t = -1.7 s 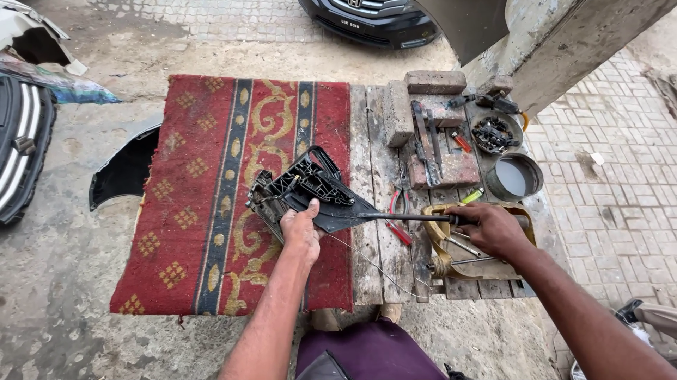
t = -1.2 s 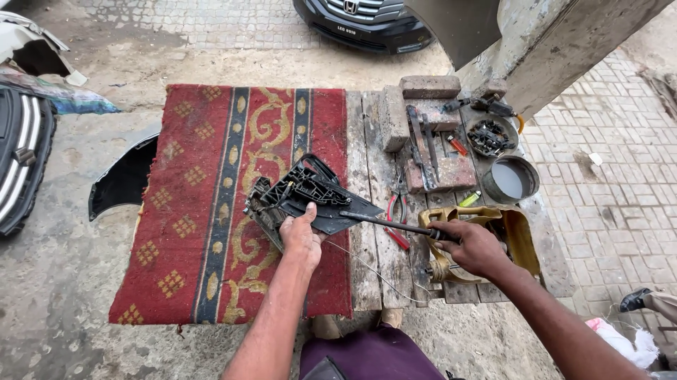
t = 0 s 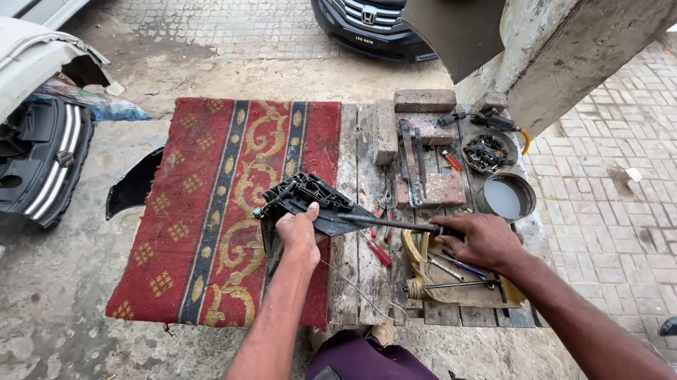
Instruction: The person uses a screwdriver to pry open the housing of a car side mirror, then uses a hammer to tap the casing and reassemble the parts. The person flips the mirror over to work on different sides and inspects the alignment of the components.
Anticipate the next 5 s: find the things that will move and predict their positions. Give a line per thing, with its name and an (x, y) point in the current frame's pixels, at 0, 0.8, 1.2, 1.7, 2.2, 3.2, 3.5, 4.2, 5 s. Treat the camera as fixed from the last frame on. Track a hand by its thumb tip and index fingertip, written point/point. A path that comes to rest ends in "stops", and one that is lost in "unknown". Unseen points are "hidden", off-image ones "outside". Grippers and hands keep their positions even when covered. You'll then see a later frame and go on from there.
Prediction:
long screwdriver-like rod with handle: (410, 226) (416, 232) (423, 233) (427, 234) (423, 228) (400, 225) (398, 224) (403, 230) (391, 237)
left hand: (309, 211)/(303, 218) (320, 209)/(316, 214) (323, 209)/(317, 215) (324, 210)/(318, 216) (312, 223)/(302, 212) (303, 225)/(300, 210) (305, 224)/(303, 209) (307, 228)/(300, 211) (309, 239)/(298, 232)
right hand: (441, 243)/(432, 223) (444, 250)/(435, 232) (455, 250)/(446, 231) (457, 250)/(448, 230) (452, 250)/(448, 229) (427, 242)/(420, 225) (423, 242)/(417, 225) (431, 251)/(425, 232) (417, 260)/(409, 232)

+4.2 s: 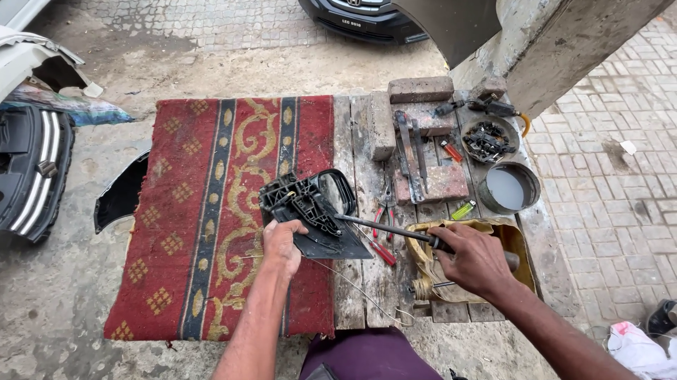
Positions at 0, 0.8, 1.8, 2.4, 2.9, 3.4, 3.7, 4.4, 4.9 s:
black car side mirror: (310, 211) (301, 218) stops
long screwdriver-like rod with handle: (407, 233) (395, 241) (392, 237) (392, 238) (395, 239) (392, 240) (395, 242) stops
left hand: (306, 235)/(297, 216) (308, 247)/(297, 240) (313, 245)/(301, 233) stops
right hand: (437, 254)/(430, 234) (424, 264)/(413, 235) (420, 254)/(412, 239) (413, 251)/(411, 239) (415, 251)/(410, 241) (415, 252)/(408, 243) (415, 256)/(412, 246) (421, 256)/(416, 251) (421, 259)/(417, 255)

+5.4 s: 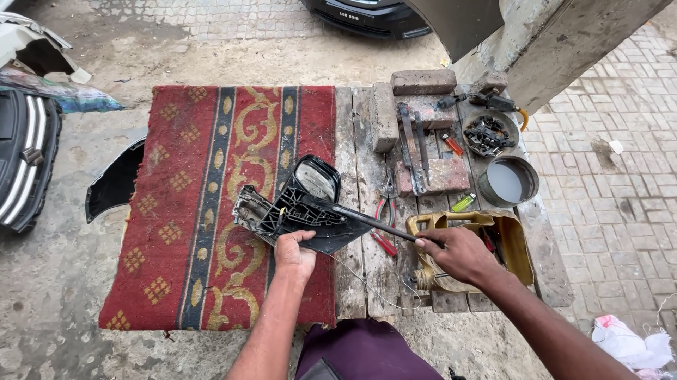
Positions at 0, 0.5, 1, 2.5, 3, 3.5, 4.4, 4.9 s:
black car side mirror: (298, 210) (300, 209) (299, 209) (301, 210) (306, 192) (309, 183) (318, 182) (317, 181)
long screwdriver-like rod with handle: (400, 233) (404, 231) (406, 230) (424, 222) (437, 215) (445, 195) (478, 181) (462, 163)
left hand: (313, 235)/(301, 223) (314, 236)/(302, 224) (313, 235)/(300, 223) (311, 235)/(299, 223) (311, 207)/(292, 200) (319, 187)/(295, 186) (318, 189)/(299, 178) (318, 191)/(299, 186)
right hand: (421, 245)/(412, 239) (424, 244)/(421, 234) (425, 245)/(422, 236) (443, 237)/(438, 221) (448, 237)/(450, 219) (450, 222)/(454, 214) (473, 203)/(475, 202) (449, 185)/(461, 178)

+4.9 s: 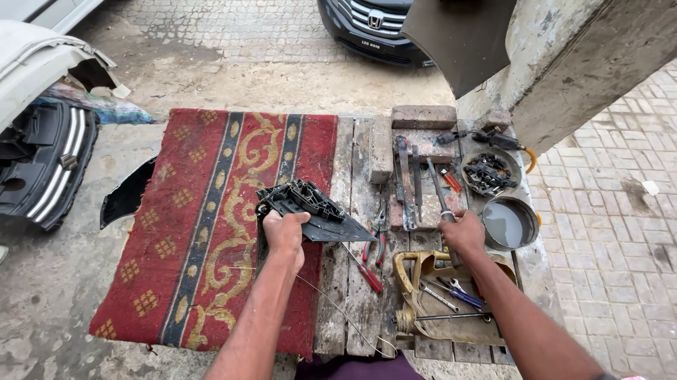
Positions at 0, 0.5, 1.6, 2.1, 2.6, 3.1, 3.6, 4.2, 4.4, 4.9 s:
black car side mirror: (307, 211) (305, 217) (303, 227) (302, 228) (300, 228) (298, 228) (308, 225) stops
long screwdriver-like rod with handle: (443, 208) (432, 188) (424, 189) stops
flat dark metal file: (417, 179) (417, 179) (418, 175) (420, 183) (439, 143) (357, 223) (345, 234) (350, 225) stops
left hand: (306, 221)/(290, 214) (307, 226)/(288, 213) (294, 237)/(284, 225) (297, 238)/(285, 223) (279, 238)/(273, 224) (282, 229)/(281, 214) (293, 224)/(292, 211) stops
right hand: (440, 225)/(455, 218) (431, 207)/(437, 206) (415, 204)/(420, 206) (416, 198)/(424, 202) (437, 184)/(440, 171) (390, 236)/(387, 227) (381, 242)/(379, 232) (385, 236)/(383, 227) stops

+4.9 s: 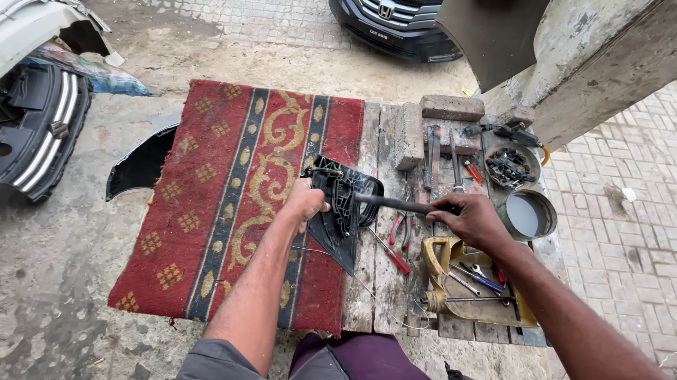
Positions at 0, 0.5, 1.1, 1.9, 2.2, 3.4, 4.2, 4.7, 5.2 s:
flat dark metal file: (402, 205) (402, 209) (403, 205) (404, 209) (403, 212) (403, 215) (405, 214) (407, 222) (406, 228)
right hand: (433, 219)/(431, 208) (432, 222)/(431, 211) (434, 220)/(432, 210) (437, 221)/(435, 210) (436, 220)/(433, 213) (436, 226)/(434, 218) (436, 228)/(435, 221) (435, 234)/(433, 227) (435, 240)/(433, 233)

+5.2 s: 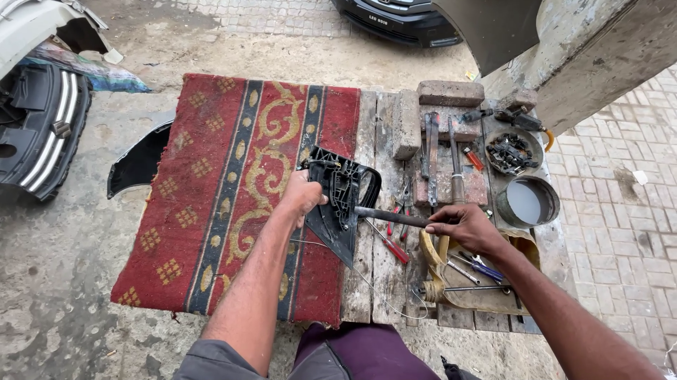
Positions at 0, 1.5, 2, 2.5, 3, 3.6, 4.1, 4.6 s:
flat dark metal file: (401, 218) (398, 209) (400, 214) (402, 196) (399, 205) (399, 219) (402, 229) (396, 234)
right hand: (430, 230)/(428, 223) (430, 220)/(428, 212) (433, 222)/(431, 212) (432, 208)/(431, 201) (431, 213)/(429, 206) (431, 227)/(430, 219) (433, 241)/(433, 232) (428, 245)/(428, 238)

